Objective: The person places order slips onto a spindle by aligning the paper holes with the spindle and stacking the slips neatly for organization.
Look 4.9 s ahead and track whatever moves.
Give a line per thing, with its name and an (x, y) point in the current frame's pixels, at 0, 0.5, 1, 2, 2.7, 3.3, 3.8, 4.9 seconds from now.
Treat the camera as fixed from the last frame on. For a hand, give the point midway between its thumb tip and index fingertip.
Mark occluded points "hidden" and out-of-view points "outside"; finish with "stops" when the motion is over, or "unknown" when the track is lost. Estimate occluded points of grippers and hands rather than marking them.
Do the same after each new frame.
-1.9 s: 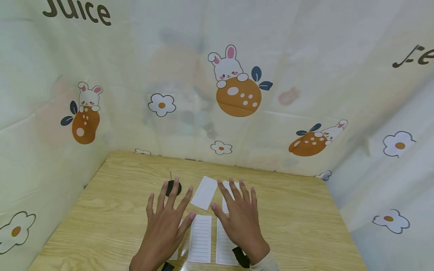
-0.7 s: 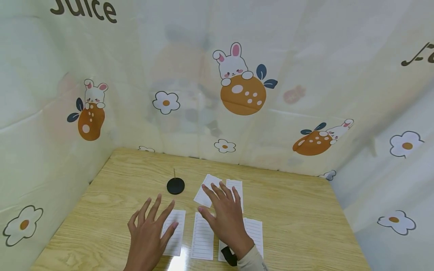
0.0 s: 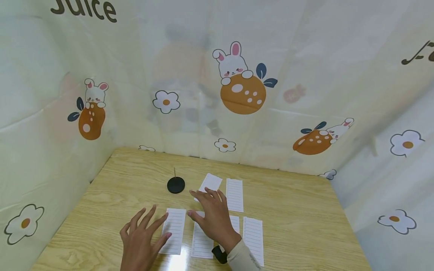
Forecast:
white lined order slip: (174, 231) (174, 231) (174, 231) (174, 231) (174, 231) (170, 229) (173, 222) (164, 205)
left hand: (178, 220) (172, 226) (172, 229) (173, 233) (173, 233) (173, 233) (172, 229) (160, 216)
right hand: (197, 199) (189, 205) (186, 208) (186, 213) (186, 210) (187, 208) (190, 204) (189, 195)

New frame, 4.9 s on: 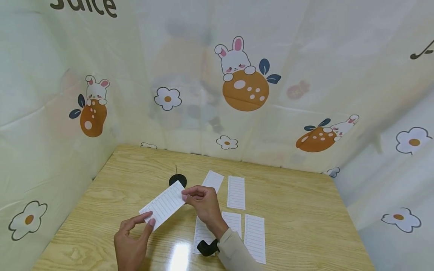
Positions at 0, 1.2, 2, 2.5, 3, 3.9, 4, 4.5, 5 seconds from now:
white lined order slip: (165, 205) (164, 200) (163, 194) (163, 188) (161, 180) (162, 169) stops
left hand: (162, 213) (157, 202) (154, 191) (155, 184) (154, 177) (155, 165) stops
right hand: (190, 193) (189, 188) (190, 184) (190, 180) (188, 174) (188, 164) stops

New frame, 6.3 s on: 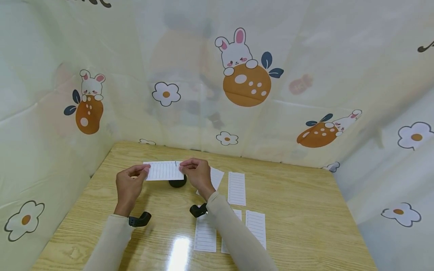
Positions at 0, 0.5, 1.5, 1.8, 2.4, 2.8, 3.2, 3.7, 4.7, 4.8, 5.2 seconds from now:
white lined order slip: (163, 171) (165, 173) (167, 179) stops
left hand: (158, 166) (159, 169) (162, 174) (163, 176) (163, 178) (163, 179) (163, 180) (161, 180) (171, 183) (173, 183) (181, 190)
right hand: (188, 166) (189, 168) (189, 174) (189, 176) (189, 176) (190, 177) (190, 177) (190, 178) (192, 177) (192, 178) (196, 183)

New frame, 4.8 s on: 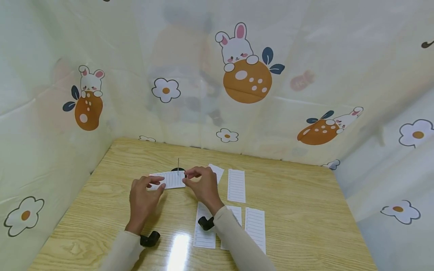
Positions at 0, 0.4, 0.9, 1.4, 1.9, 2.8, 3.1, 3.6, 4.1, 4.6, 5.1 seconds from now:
white lined order slip: (205, 229) (205, 229) (205, 229) (205, 229) (205, 229) (205, 229) (205, 229) (206, 223) (206, 223) (206, 220) (202, 215)
left hand: (173, 181) (181, 187) (188, 199) (197, 209) (204, 218) (208, 226) (208, 227) (208, 227) (207, 227) (207, 224) (202, 218)
right hand: (192, 175) (195, 180) (201, 189) (206, 194) (210, 199) (214, 201) (215, 201) (215, 202) (216, 204) (218, 200) (219, 196)

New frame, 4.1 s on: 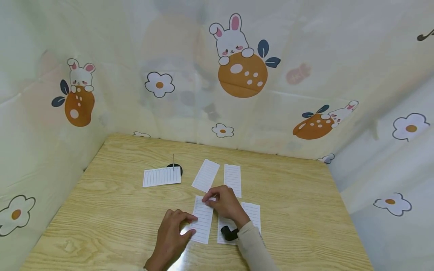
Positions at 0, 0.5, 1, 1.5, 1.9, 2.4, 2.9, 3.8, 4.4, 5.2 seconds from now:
white lined order slip: (201, 219) (202, 216) (197, 211) (191, 205) (186, 203) (183, 201) (179, 199) (175, 192) (170, 184) (165, 175)
left hand: (204, 222) (203, 220) (198, 214) (191, 208) (185, 204) (180, 201) (176, 197) (170, 189) (164, 182) (161, 173)
right hand: (212, 200) (214, 196) (215, 192) (214, 189) (210, 191) (206, 191) (205, 190) (200, 183) (195, 176) (192, 168)

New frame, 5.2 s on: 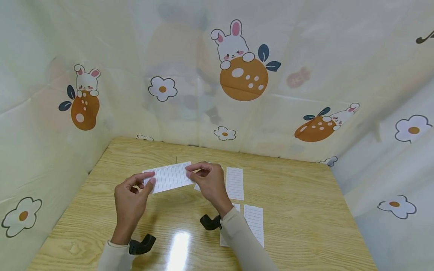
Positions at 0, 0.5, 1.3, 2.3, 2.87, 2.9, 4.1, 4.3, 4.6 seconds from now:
white lined order slip: (168, 177) (165, 172) (164, 165) (163, 158) (163, 159) (163, 159) (165, 165) (165, 167) (165, 169)
left hand: (164, 176) (161, 169) (159, 162) (159, 155) (159, 157) (159, 157) (160, 163) (161, 164) (161, 166)
right hand: (194, 170) (192, 166) (189, 159) (187, 154) (186, 155) (186, 155) (187, 161) (187, 162) (187, 164)

